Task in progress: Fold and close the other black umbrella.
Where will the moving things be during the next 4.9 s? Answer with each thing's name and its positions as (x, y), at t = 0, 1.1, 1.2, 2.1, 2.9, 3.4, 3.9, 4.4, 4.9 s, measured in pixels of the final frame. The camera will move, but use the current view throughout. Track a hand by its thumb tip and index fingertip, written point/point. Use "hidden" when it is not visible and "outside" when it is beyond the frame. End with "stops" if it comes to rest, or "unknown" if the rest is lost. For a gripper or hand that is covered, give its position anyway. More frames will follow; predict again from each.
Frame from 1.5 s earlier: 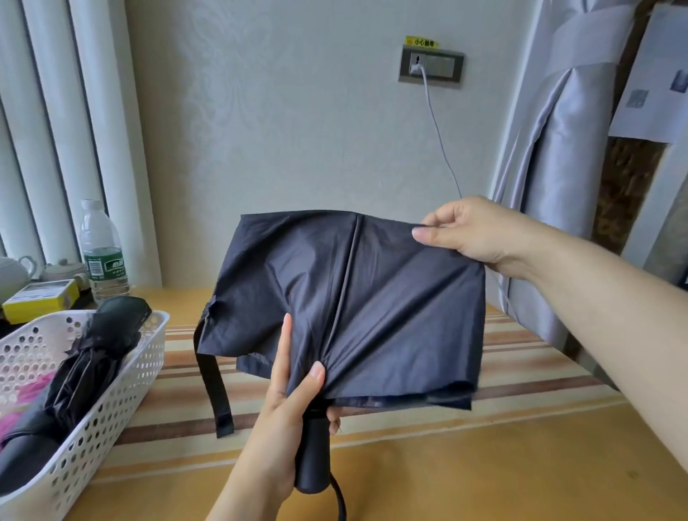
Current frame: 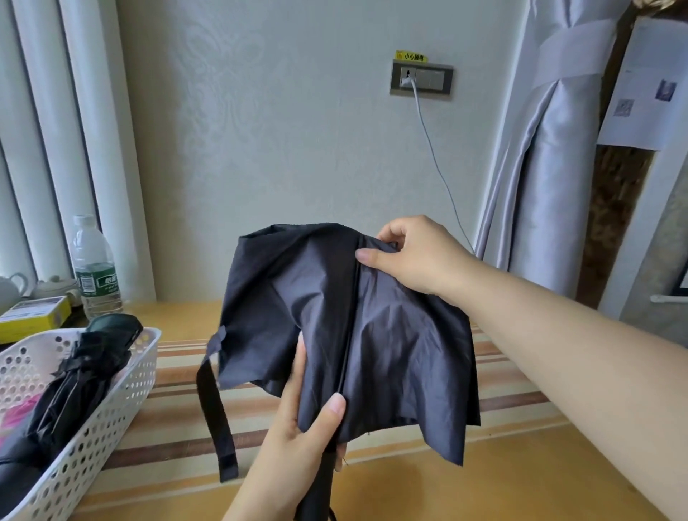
black folding umbrella with loose canopy: (346, 338) (316, 339) (313, 339) (325, 348) (326, 332) (329, 338) (325, 346) (322, 348) (314, 345)
left hand: (341, 396)/(305, 336) (318, 389)/(279, 334) (325, 378)/(295, 332) (313, 374)/(351, 421) (353, 406)/(307, 336) (317, 377)/(305, 349) (307, 367)/(307, 355) (305, 371)/(285, 345) (302, 367)/(285, 345)
right hand: (353, 252)/(372, 253) (373, 237)/(331, 265) (363, 263)/(335, 277) (310, 340)/(344, 318) (308, 330)/(348, 323) (391, 270)/(402, 299) (396, 262)/(376, 280) (363, 302)/(371, 310) (354, 346)/(319, 354)

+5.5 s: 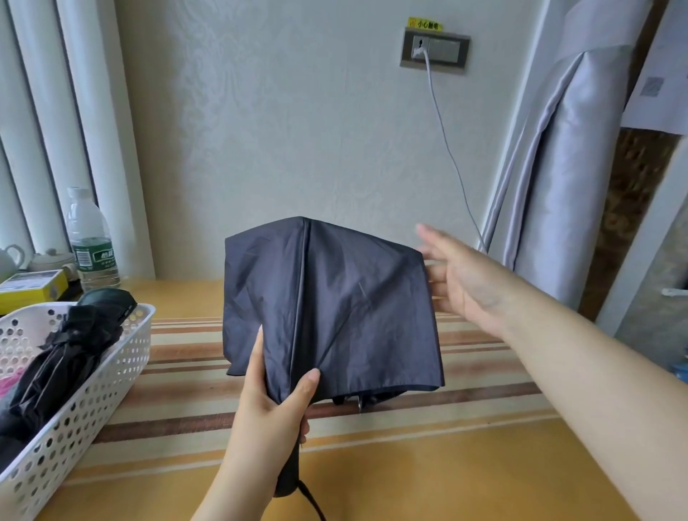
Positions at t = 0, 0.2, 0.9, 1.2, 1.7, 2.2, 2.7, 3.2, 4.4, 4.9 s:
black folding umbrella with loose canopy: (317, 320) (317, 316) (343, 325) (346, 324) (360, 337) (357, 331) (365, 338) (374, 344) (374, 353) (350, 343)
left hand: (316, 374)/(267, 320) (315, 368)/(263, 315) (338, 384)/(298, 320) (337, 381)/(301, 319) (356, 389)/(301, 320) (339, 374)/(309, 319) (340, 376)/(316, 324) (343, 375)/(324, 326) (347, 387)/(354, 345) (322, 367)/(318, 327)
right hand: (410, 227)/(391, 262) (403, 231)/(390, 238) (357, 247)/(339, 219) (350, 245)/(347, 221) (342, 252)/(339, 237) (339, 241)/(333, 218) (358, 246)/(368, 253) (375, 270)/(362, 255) (380, 245)/(396, 236) (409, 295)/(423, 304)

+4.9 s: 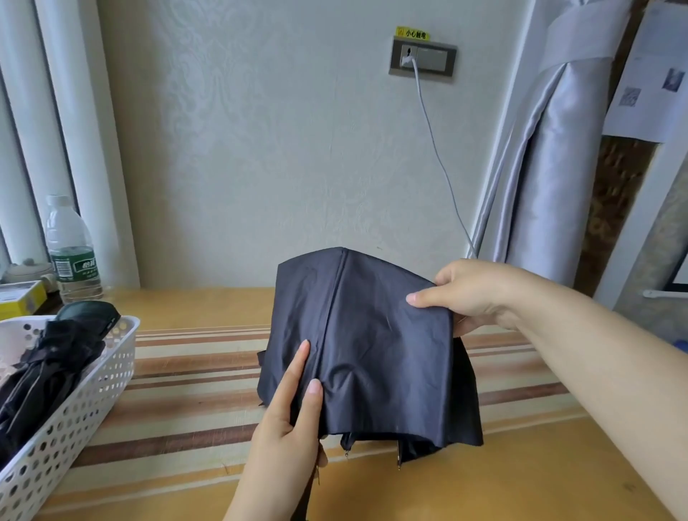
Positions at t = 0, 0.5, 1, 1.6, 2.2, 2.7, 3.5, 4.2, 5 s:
black folding umbrella with loose canopy: (344, 354) (334, 348) (328, 336) (301, 327) (300, 331) (327, 333) (341, 316) (314, 321) (309, 332)
left hand: (316, 380)/(312, 339) (316, 380)/(301, 335) (318, 388)/(297, 334) (290, 373)/(262, 327) (285, 369)/(255, 329) (332, 380)/(333, 412) (339, 386)/(231, 340) (307, 379)/(292, 342) (302, 370)/(300, 351)
right hand: (403, 303)/(417, 313) (388, 276)/(393, 304) (367, 273)/(366, 260) (400, 266)/(385, 258) (388, 234)/(340, 251) (304, 354)/(271, 348) (334, 308)/(393, 239) (382, 280)/(410, 250) (343, 371)/(340, 354)

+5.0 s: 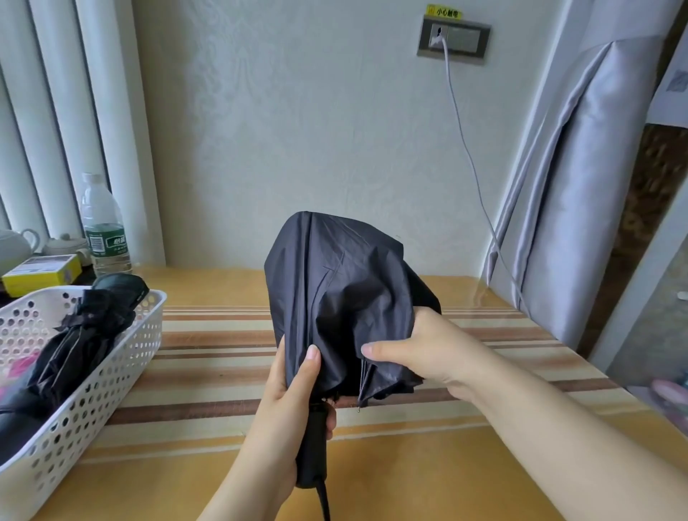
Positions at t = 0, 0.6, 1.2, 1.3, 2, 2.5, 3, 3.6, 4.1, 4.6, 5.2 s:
black folding umbrella with loose canopy: (328, 312) (324, 314) (334, 312) (331, 308) (334, 317) (329, 313) (330, 301) (341, 314) (353, 310) (347, 311) (342, 306)
left hand: (320, 347)/(318, 329) (337, 387)/(323, 346) (358, 393)/(332, 349) (356, 396)/(331, 346) (263, 349)/(351, 347) (317, 347)/(325, 329) (354, 363)/(314, 308) (371, 406)/(338, 323) (362, 405)/(329, 315) (346, 398)/(306, 306) (348, 393)/(304, 306)
right hand: (360, 351)/(357, 334) (364, 325)/(359, 319) (378, 287)/(382, 281) (382, 287)/(381, 288) (400, 301)/(394, 304) (408, 301)/(402, 306) (425, 293)/(416, 263) (379, 292)/(375, 262) (407, 241)/(400, 234) (437, 249)/(442, 227) (437, 219)/(443, 243)

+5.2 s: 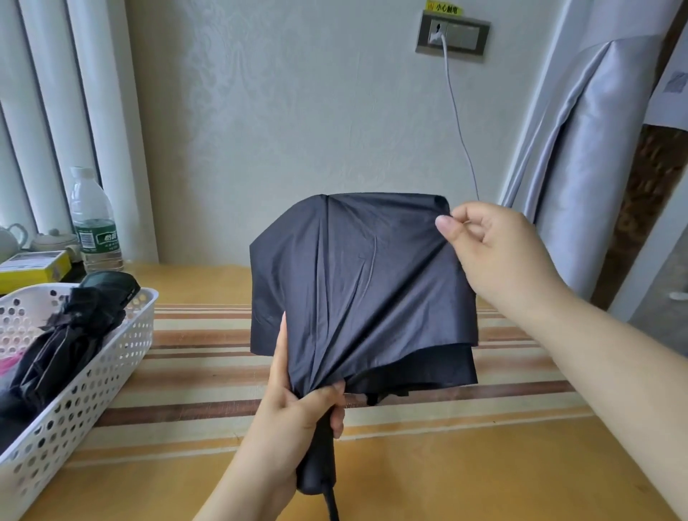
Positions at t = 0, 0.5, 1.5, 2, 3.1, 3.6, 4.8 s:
black folding umbrella with loose canopy: (339, 306) (341, 316) (334, 289) (360, 304) (348, 305) (334, 314) (336, 306)
left hand: (344, 395)/(300, 306) (334, 362)/(321, 305) (342, 377)/(285, 305) (359, 400)/(308, 312) (354, 385)/(290, 302) (370, 418)/(325, 325) (365, 394)/(305, 314)
right hand: (436, 218)/(442, 243) (426, 241)/(427, 240) (430, 195)/(427, 200) (390, 224)/(408, 252) (421, 187)/(426, 210) (368, 244)/(324, 261) (316, 320)/(386, 254)

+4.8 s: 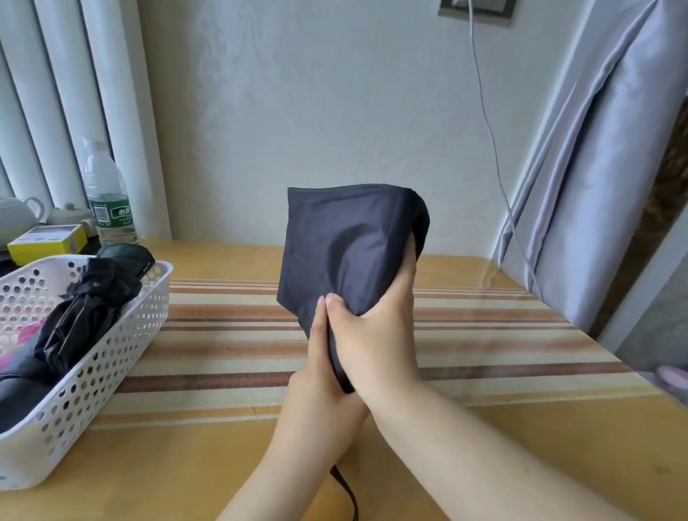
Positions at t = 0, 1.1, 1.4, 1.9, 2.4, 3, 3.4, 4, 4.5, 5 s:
black folding umbrella with loose canopy: (353, 279) (349, 303) (358, 305) (369, 308) (369, 302) (352, 294) (355, 294) (383, 308) (377, 310) (343, 294)
left hand: (381, 369)/(322, 287) (376, 378)/(355, 338) (399, 395)/(370, 339) (383, 406)/(360, 349) (342, 332)/(340, 334) (331, 327)/(314, 304) (335, 337)/(317, 298) (367, 352)/(346, 317) (364, 366)/(359, 332) (348, 326)/(306, 287)
right hand: (332, 293)/(405, 228) (391, 293)/(414, 296) (370, 336)/(381, 328) (425, 238)/(431, 207) (447, 276)/(426, 253) (434, 288)/(416, 297) (431, 246)/(450, 247) (419, 240)/(414, 223) (412, 227)/(409, 221) (417, 285)/(431, 269)

